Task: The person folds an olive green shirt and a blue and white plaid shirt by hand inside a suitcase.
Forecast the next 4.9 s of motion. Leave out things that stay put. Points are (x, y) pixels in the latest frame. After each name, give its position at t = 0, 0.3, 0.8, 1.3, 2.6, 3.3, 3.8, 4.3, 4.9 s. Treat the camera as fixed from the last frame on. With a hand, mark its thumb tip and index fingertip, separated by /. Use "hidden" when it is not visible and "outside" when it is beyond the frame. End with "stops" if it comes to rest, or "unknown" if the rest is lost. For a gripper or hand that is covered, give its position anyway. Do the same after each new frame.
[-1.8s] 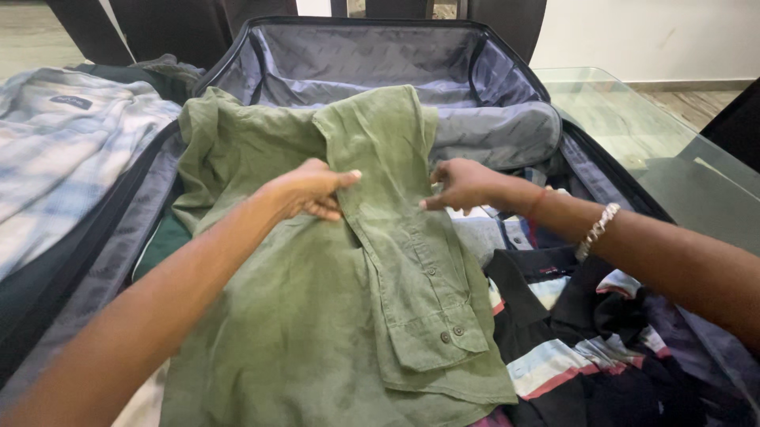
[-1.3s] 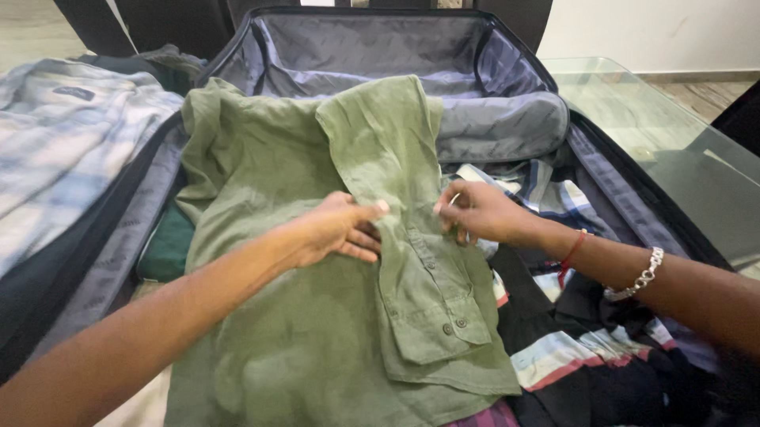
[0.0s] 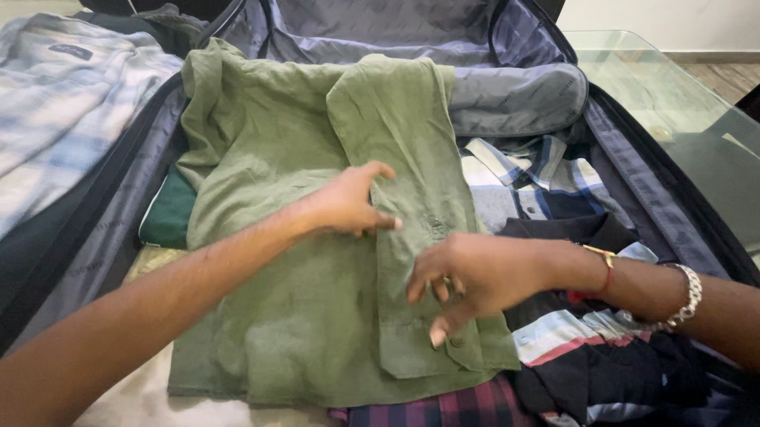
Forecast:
olive green shirt: (335, 213) (338, 219) (354, 217) (352, 212) (344, 218) (340, 219) (356, 221) (355, 219) (365, 215)
left hand: (396, 228)/(390, 179) (362, 139)/(324, 100) (368, 61)/(354, 73) (368, 45)/(357, 54) (246, 75)/(237, 68) (220, 27)/(206, 29) (272, 131)/(268, 126) (227, 9)/(217, 5) (324, 147)/(282, 96)
right hand: (440, 343)/(414, 303) (425, 186)/(430, 173) (414, 30)/(434, 46) (421, 31)/(424, 41) (280, 68)/(288, 63) (206, 104)/(220, 17) (310, 22)/(290, 37) (275, 71)/outside outside

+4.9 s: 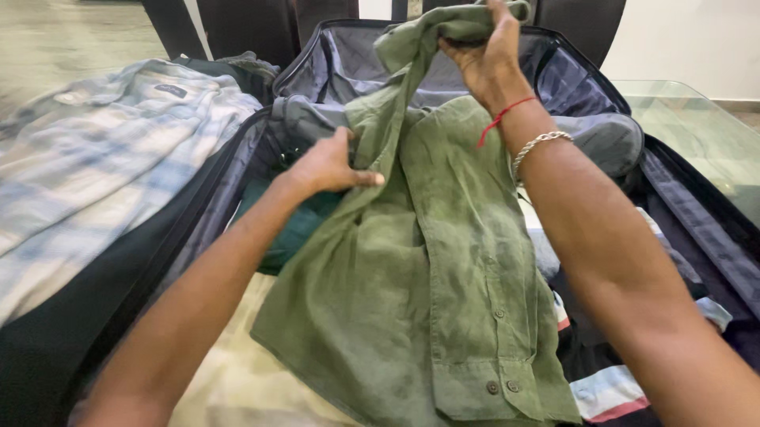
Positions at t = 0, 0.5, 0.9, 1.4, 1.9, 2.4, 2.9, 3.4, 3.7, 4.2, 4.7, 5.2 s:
olive green shirt: (416, 249) (436, 248) (450, 252) (456, 248) (458, 248) (458, 247) (454, 248) (457, 249) (450, 244) (454, 248) (443, 249) (446, 250)
left hand: (383, 183)/(347, 135) (434, 190)/(414, 190) (446, 268)/(409, 256) (453, 270)/(430, 247) (487, 332)/(497, 289) (419, 403)/(420, 345) outside/(425, 408) (407, 213)/(389, 223) (393, 175)/(388, 183) (390, 184)/(363, 204) (374, 170)/(358, 162) (415, 206)/(440, 190)
right hand: outside/(470, 3) outside (517, 97)/(561, 40) (453, 182)/(439, 176) (519, 294)/(481, 256) (528, 336)/(498, 319) (483, 308)/(482, 287) (449, 304)/(448, 306) (481, 269)/(450, 288) (460, 320)/(458, 316) (444, 333)/(431, 334) (456, 374)/(492, 384)

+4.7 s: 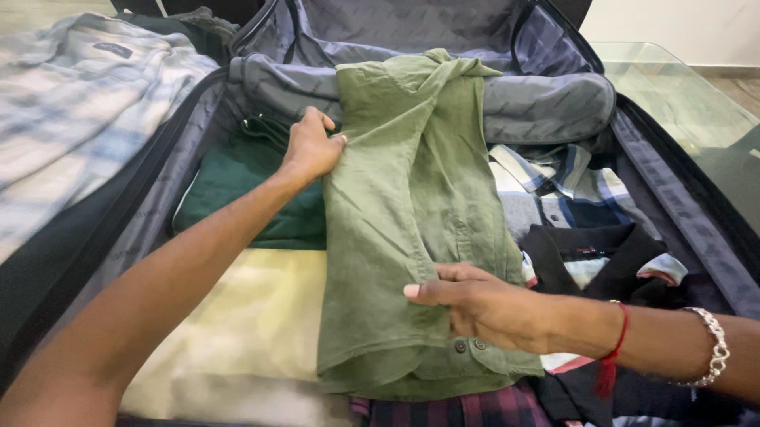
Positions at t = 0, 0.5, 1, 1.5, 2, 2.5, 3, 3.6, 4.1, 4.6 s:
left hand: (344, 134)/(327, 126) (387, 170)/(412, 153) (409, 195)/(427, 174) (382, 294)/(414, 233) (395, 172)/(390, 136) (404, 83)/(388, 64) (401, 101)/(391, 65) (402, 108)/(419, 69) stops
right hand: (413, 295)/(401, 298) (425, 335)/(461, 343) (446, 359)/(493, 358) (456, 358)/(437, 323) (428, 194)/(431, 178) (460, 47)/(489, 58) (500, 18)/(501, 30) (441, 53)/(478, 53) (472, 52)/(471, 52) (467, 55)/(483, 8)

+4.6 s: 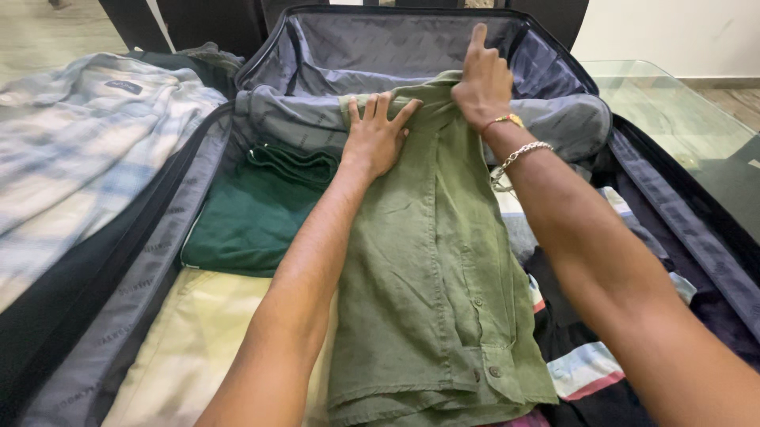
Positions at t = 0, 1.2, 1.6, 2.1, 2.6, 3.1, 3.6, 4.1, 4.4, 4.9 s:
left hand: (405, 134)/(417, 98) (406, 131)/(416, 95) (405, 133)/(417, 97) (405, 132)/(417, 96) (403, 133)/(415, 96) (403, 136)/(415, 97) (386, 78)/(376, 61) (363, 70)/(364, 69) (370, 62)/(372, 65) (337, 18)/(305, 24)
right hand: (466, 82)/(481, 38) (547, 47)/(551, 39) (478, 97)/(490, 95) (509, 89)/(548, 77) (582, 34)/(579, 46) (540, 71)/(570, 59) (384, 17)/outside (405, 104)/(415, 67) (414, 131)/(405, 81) (435, 109)/(436, 85)

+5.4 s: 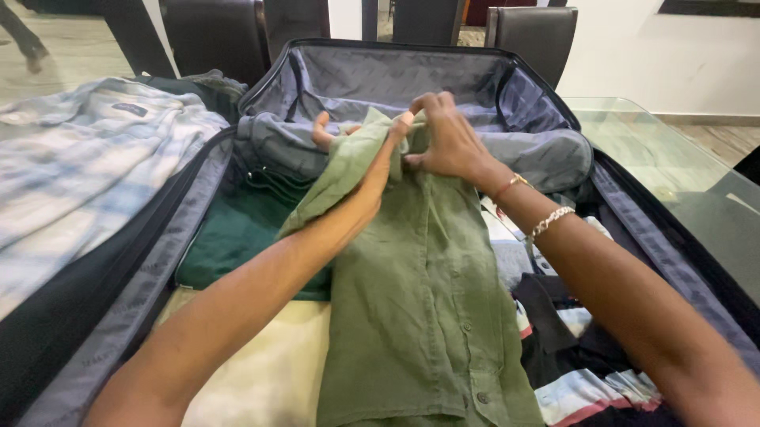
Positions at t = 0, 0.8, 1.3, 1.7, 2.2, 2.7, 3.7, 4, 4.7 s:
left hand: (403, 118)/(325, 114) (502, 210)/(494, 215) (397, 178)/(381, 191) (379, 159)/(372, 172) (386, 168)/(387, 174) (363, 158)/(377, 164) (349, 157)/(353, 159) (378, 122)/(377, 128) (343, 95)/(347, 101)
right hand: (412, 160)/(420, 110) (425, 162)/(435, 163) (408, 251)/(400, 202) (441, 212)/(426, 208) (403, 257)/(396, 245) (404, 295)/(394, 243) (423, 204)/(434, 213) (424, 170)/(436, 176) (432, 160)/(437, 142)

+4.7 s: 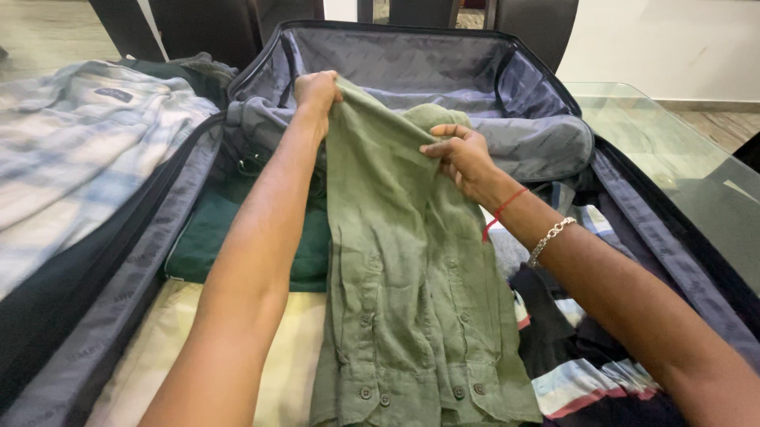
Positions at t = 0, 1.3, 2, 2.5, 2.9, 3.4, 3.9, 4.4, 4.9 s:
olive green shirt: (413, 251) (419, 256) (416, 263) (413, 262) (414, 263) (415, 261) (432, 279) (422, 256) (415, 222)
left hand: (335, 80)/(339, 86) (371, 174)/(381, 142) (302, 340)/(384, 304) (341, 322)/(377, 305) (349, 335)/(391, 302) (351, 319)/(407, 309) (352, 376)/(412, 363) (372, 305)/(386, 313) (356, 250)/(369, 248)
right hand: (428, 149)/(433, 130) (422, 212)/(422, 193) (540, 363)/(438, 310) (516, 349)/(447, 306) (497, 333)/(435, 296) (482, 330)/(432, 313) (531, 359)/(462, 343) (492, 325)/(462, 302) (474, 240)/(465, 249)

